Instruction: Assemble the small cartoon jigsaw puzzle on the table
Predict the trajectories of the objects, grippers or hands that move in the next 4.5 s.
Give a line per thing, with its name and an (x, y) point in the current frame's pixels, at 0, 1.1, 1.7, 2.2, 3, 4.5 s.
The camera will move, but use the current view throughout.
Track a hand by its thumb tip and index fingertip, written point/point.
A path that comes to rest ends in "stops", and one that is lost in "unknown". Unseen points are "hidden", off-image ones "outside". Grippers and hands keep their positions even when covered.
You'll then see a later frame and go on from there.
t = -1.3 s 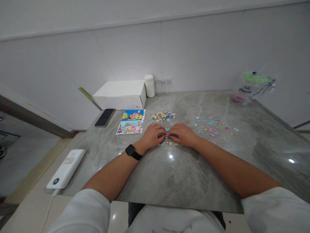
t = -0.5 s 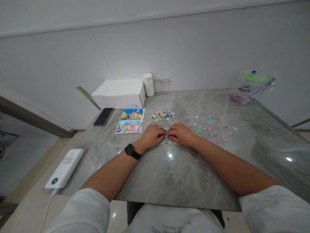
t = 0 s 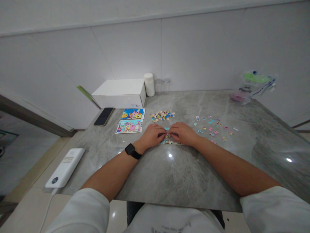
yellow jigsaw piece: (205, 128) (204, 128) (203, 129) (188, 122) (170, 129) (168, 131)
left hand: (165, 135)/(167, 136) (163, 132)/(165, 130) (162, 131)/(165, 129) (163, 131)/(166, 130) (167, 131)/(166, 134) (166, 130)/(165, 133)
right hand: (171, 135)/(169, 135) (210, 129)/(205, 129) (207, 131)/(203, 130) (189, 122)/(188, 122) (172, 127)/(171, 125) (170, 132)/(169, 132)

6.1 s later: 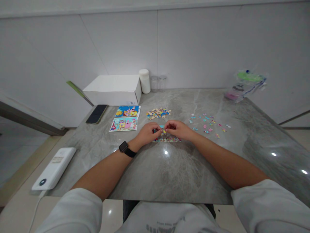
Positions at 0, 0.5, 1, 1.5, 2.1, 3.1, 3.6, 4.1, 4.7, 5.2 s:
right hand: (165, 131)/(165, 130) (165, 133)/(164, 133) (165, 135)/(163, 136) (165, 135)/(163, 135) (165, 136)/(163, 137) (165, 137)/(163, 138) (165, 137)/(163, 139) (165, 136)/(163, 137) (204, 111)/(203, 111) (216, 122)/(216, 122)

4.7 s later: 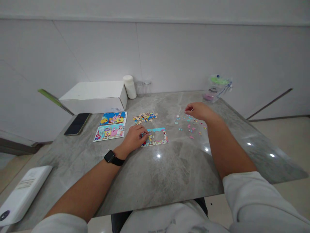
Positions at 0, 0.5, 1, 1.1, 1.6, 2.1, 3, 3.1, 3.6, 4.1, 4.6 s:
multicolored jigsaw piece: (195, 120) (196, 120) (195, 119) (195, 118) (154, 129) (150, 131) (151, 130) (152, 131) (151, 135) (151, 137) (151, 138)
left hand: (148, 134)/(148, 135) (148, 134)/(147, 135) (147, 134)/(148, 135) (147, 134)/(147, 135) (148, 134)/(148, 133) (149, 132)/(147, 134) (150, 135)/(149, 136) (150, 136)/(149, 136) (149, 140)/(149, 138) (151, 144)/(150, 140) (151, 144)/(151, 141)
right hand: (186, 112)/(186, 113) (198, 122)/(198, 121) (198, 121)/(198, 123) (198, 119)/(197, 121) (157, 129)/(155, 131) (152, 132)/(150, 131) (152, 130)/(152, 130) (153, 130)/(152, 130) (154, 136)/(153, 137) (154, 139)/(152, 139) (154, 138)/(152, 139)

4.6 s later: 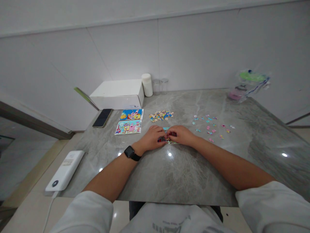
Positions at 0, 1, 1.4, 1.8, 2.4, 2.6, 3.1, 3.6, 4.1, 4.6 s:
yellow and pink jigsaw piece: (221, 137) (221, 137) (221, 137) (221, 137) (221, 137) (221, 137) (222, 135) (217, 132) (183, 120) (166, 131)
left hand: (167, 143)/(166, 140) (167, 144)/(169, 141) (168, 143)/(169, 140) (167, 138)/(167, 137) (163, 132)/(164, 133) (163, 132)/(163, 132) (162, 131)/(163, 132) (162, 131)/(164, 131) (163, 131)/(164, 130) (166, 132)/(163, 134)
right hand: (169, 137)/(168, 137) (174, 129)/(172, 131) (183, 119)/(181, 120) (209, 101)/(208, 102) (224, 123)/(222, 124) (228, 125)/(227, 126) (221, 138)/(220, 136) (219, 134)/(218, 133) (184, 122)/(182, 122) (166, 133)/(166, 128)

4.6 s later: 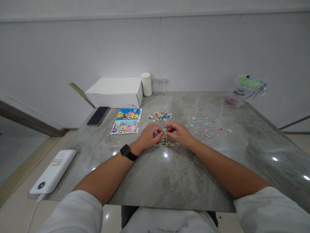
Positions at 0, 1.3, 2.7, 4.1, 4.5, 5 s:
left hand: (164, 133)/(161, 135) (165, 140)/(164, 139) (165, 142)/(167, 141) (165, 140)/(167, 139) (165, 138)/(167, 137) (164, 136)/(166, 136)
right hand: (165, 134)/(164, 129) (169, 134)/(169, 134) (169, 134)/(167, 135) (169, 134)/(167, 134) (176, 123)/(173, 123) (217, 98)/(215, 99)

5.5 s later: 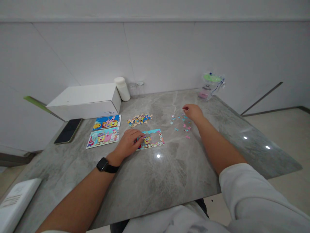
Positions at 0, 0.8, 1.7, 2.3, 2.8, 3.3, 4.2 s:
pink jigsaw piece: hidden (183, 115) (174, 108) (155, 124) (155, 128) (154, 133) (153, 134)
left hand: (144, 138)/(145, 137) (143, 138)/(145, 137) (144, 138)/(145, 137) (145, 141)/(147, 138) (146, 142)/(149, 140) (148, 145)/(151, 142) (151, 146)/(154, 140)
right hand: (185, 110)/(183, 109) (184, 114)/(184, 114) (172, 109)/(173, 107) (154, 125)/(155, 122) (154, 129)/(155, 128) (154, 134)/(154, 133) (154, 133)/(153, 132)

